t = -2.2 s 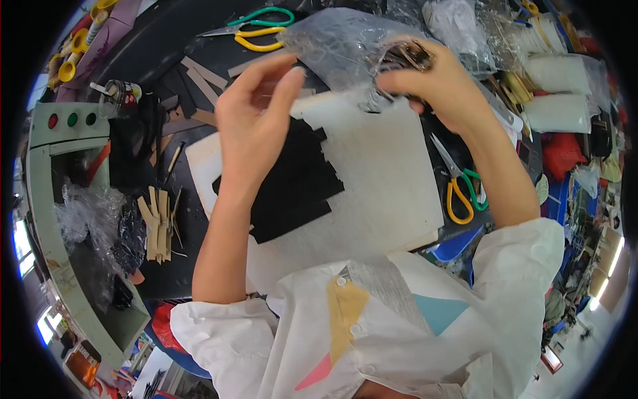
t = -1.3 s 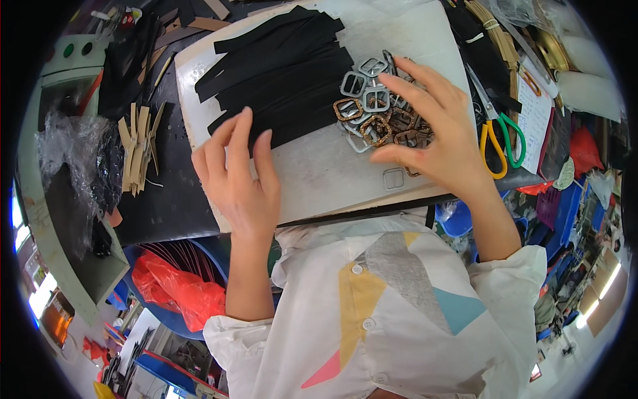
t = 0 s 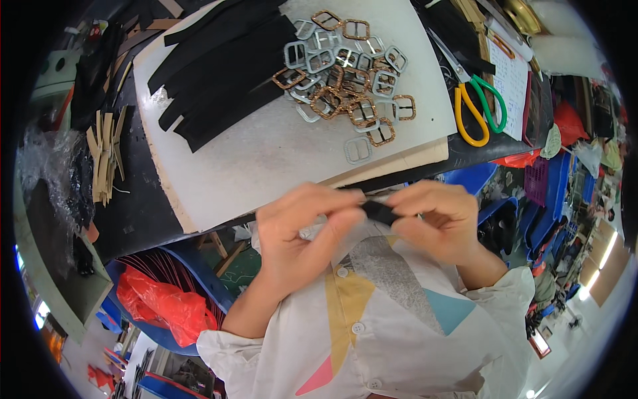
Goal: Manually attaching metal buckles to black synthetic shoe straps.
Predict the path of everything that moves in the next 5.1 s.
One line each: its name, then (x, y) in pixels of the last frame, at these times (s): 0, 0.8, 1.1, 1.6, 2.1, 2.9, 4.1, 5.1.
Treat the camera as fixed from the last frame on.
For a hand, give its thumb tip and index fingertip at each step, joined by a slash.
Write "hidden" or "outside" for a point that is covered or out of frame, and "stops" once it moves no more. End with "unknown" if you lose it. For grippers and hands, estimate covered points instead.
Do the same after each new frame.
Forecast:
black shoe strap: (379, 211) (372, 176) (362, 176) (357, 184) (352, 196) (335, 214) (141, 176) (142, 184)
metal buckle: hidden (334, 161) (340, 168) (340, 182) (337, 202) (339, 217) (142, 187) (142, 188)
left hand: (354, 215)/(355, 196) (330, 184)/(320, 151) (328, 190)/(323, 165) (325, 207)/(322, 183) (326, 214)/(320, 189) (307, 218)/(304, 203) (138, 198)/(134, 189) (255, 174)/(254, 143)
right hand: (394, 228)/(394, 214) (384, 191)/(391, 178) (379, 194)/(382, 182) (364, 194)/(366, 180) (359, 207)/(354, 197) (331, 230)/(330, 198) (292, 121)/(283, 101) (330, 238)/(315, 226)

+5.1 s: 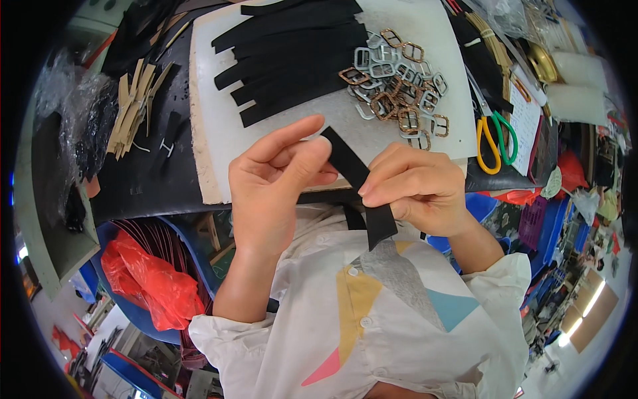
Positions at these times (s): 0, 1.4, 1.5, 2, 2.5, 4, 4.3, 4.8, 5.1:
black shoe strap: (361, 182) (425, 159) (419, 155) (430, 147) (400, 151) (393, 181) (375, 183) (386, 176) (375, 179)
metal buckle: hidden hidden hidden (365, 107) (371, 137) (377, 178) (376, 186) (381, 181) (371, 182)
left hand: (318, 147)/(317, 122) (378, 124)/(390, 98) (377, 121)/(381, 91) (356, 109)/(358, 101) (354, 138)/(350, 120) (364, 186)/(365, 170) (357, 180)/(355, 165) (348, 176)/(355, 166) (356, 194)/(353, 173)
right hand: (375, 220)/(368, 204) (433, 170)/(431, 163) (431, 167)/(427, 160) (442, 149)/(430, 137) (405, 163)/(412, 150) (390, 194)/(391, 177) (378, 192)/(390, 165) (394, 205)/(374, 157) (390, 179)/(383, 156)

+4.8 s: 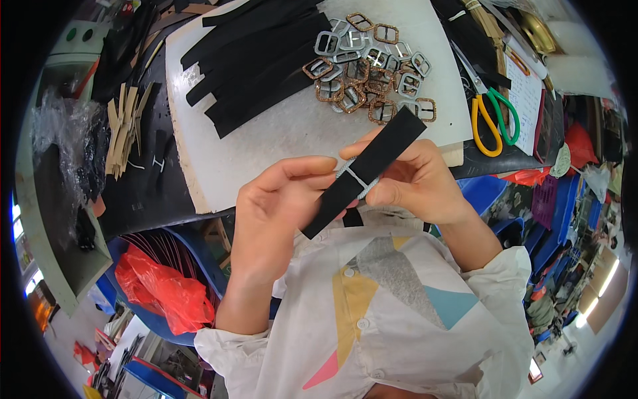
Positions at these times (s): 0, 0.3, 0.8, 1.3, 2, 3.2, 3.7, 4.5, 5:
black shoe strap: (363, 173) (352, 176) (158, 161) stops
black shoe strap: hidden hidden hidden (237, 111) (360, 187) (353, 156) (356, 151) (349, 175) (334, 176)
metal buckle: (356, 179) (348, 180) (157, 168) stops
metal buckle: hidden hidden hidden hidden hidden (335, 141) (331, 144) (343, 175) (338, 183)
left hand: (316, 178)/(328, 165) (331, 195)/(328, 173) (153, 176)/(144, 172) (220, 138)/(216, 128) (349, 181)/(350, 168) (329, 164)/(328, 153) (319, 167)/(309, 154) (326, 184)/(322, 159) (318, 179)/(316, 160)
right hand: (370, 204)/(346, 154) (366, 176)/(355, 151) (266, 87)/(262, 82) (269, 93)/(252, 94) (380, 202)/(379, 184) (367, 172)/(370, 158) (365, 169)/(373, 157) (361, 187)/(358, 175) (344, 185)/(344, 156)

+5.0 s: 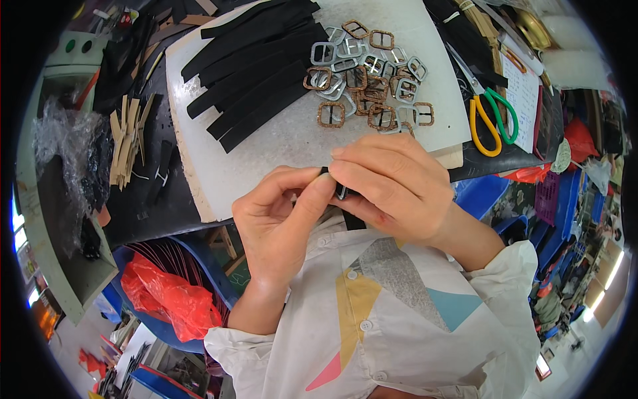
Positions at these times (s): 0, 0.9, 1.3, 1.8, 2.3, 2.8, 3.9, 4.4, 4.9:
black shoe strap: (337, 183) (331, 177) (166, 168) stops
black shoe strap: hidden hidden hidden (300, 200) (333, 164) (374, 169) (384, 145) (364, 146) (371, 161)
metal buckle: (341, 190) (326, 181) (164, 174) stops
metal buckle: (331, 114) (331, 114) (331, 114) (331, 114) (331, 114) (331, 114) (331, 114) (340, 139) (341, 148)
left hand: (322, 186)/(319, 168) (314, 195)/(308, 174) (156, 183)/(149, 177) (259, 163)/(263, 125) (299, 182)/(298, 162) (319, 195)/(329, 182) (329, 124)/(314, 101) (329, 157)/(320, 133) (334, 168)/(321, 151)
right hand: (347, 191)/(346, 163) (334, 177)/(325, 165) (263, 107)/(251, 102) (330, 215)/(313, 219) (390, 134)/(367, 106) (417, 164)/(389, 132) (387, 169)/(387, 152) (368, 161)/(375, 148) (373, 175)/(381, 160)

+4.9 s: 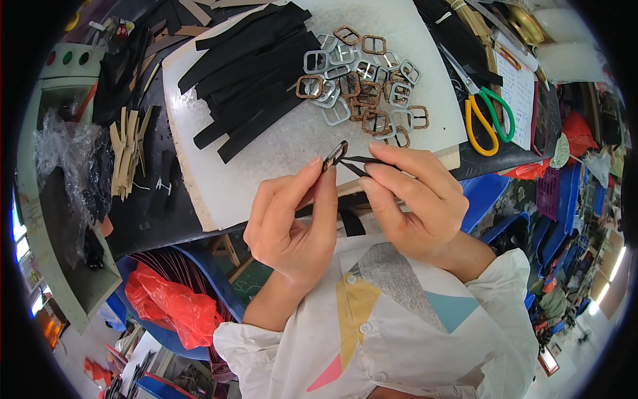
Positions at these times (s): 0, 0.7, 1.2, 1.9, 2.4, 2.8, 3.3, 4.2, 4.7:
black shoe strap: (365, 167) (351, 178) (344, 176) (352, 192) (316, 189) (351, 176) (258, 164) (169, 190) (169, 190)
black shoe strap: hidden hidden hidden hidden hidden hidden hidden (299, 205) (372, 151)
metal buckle: (335, 156) (336, 161) (342, 170) (340, 196) (354, 188) (335, 191) (247, 181) (169, 193) (169, 193)
left hand: (329, 175)/(315, 159) (328, 182)/(320, 169) (330, 193)/(341, 183) (329, 203)/(327, 185) (272, 201)/(269, 186) (313, 202)/(319, 180) (237, 197)/(229, 180) (265, 183)/(254, 153) (297, 98)/(295, 94)
right hand: (368, 181)/(375, 166) (359, 198)/(359, 184) (361, 193)/(363, 183) (355, 206)/(356, 193) (345, 205)/(340, 172) (344, 213)/(322, 168) (306, 168)/(299, 148) (321, 239)/(309, 226) (386, 171)/(388, 159)

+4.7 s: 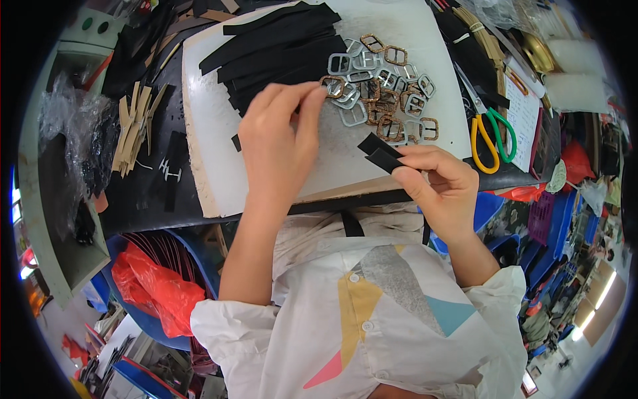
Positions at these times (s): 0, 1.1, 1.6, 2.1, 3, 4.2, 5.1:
black shoe strap: (384, 156) (376, 149) (375, 165) (375, 168) (331, 171) (168, 162) (177, 168)
black shoe strap: (280, 117) (280, 117) (280, 117) (280, 117) (280, 117) (270, 121) (330, 167)
metal buckle: (333, 87) (351, 135) (358, 148) (369, 170) (367, 178) (161, 168) (179, 167)
left hand: (319, 96)/(316, 92) (341, 155)/(333, 130) (347, 167)/(347, 150) (348, 182)/(341, 145) (295, 176)/(289, 161) (172, 173)/(161, 170) (318, 176)/(317, 164)
right hand: (395, 176)/(398, 165) (383, 165)/(394, 154) (382, 181)/(388, 170) (382, 182)/(387, 170) (361, 192)/(370, 159) (279, 139)/(266, 128) (359, 208)/(349, 193)

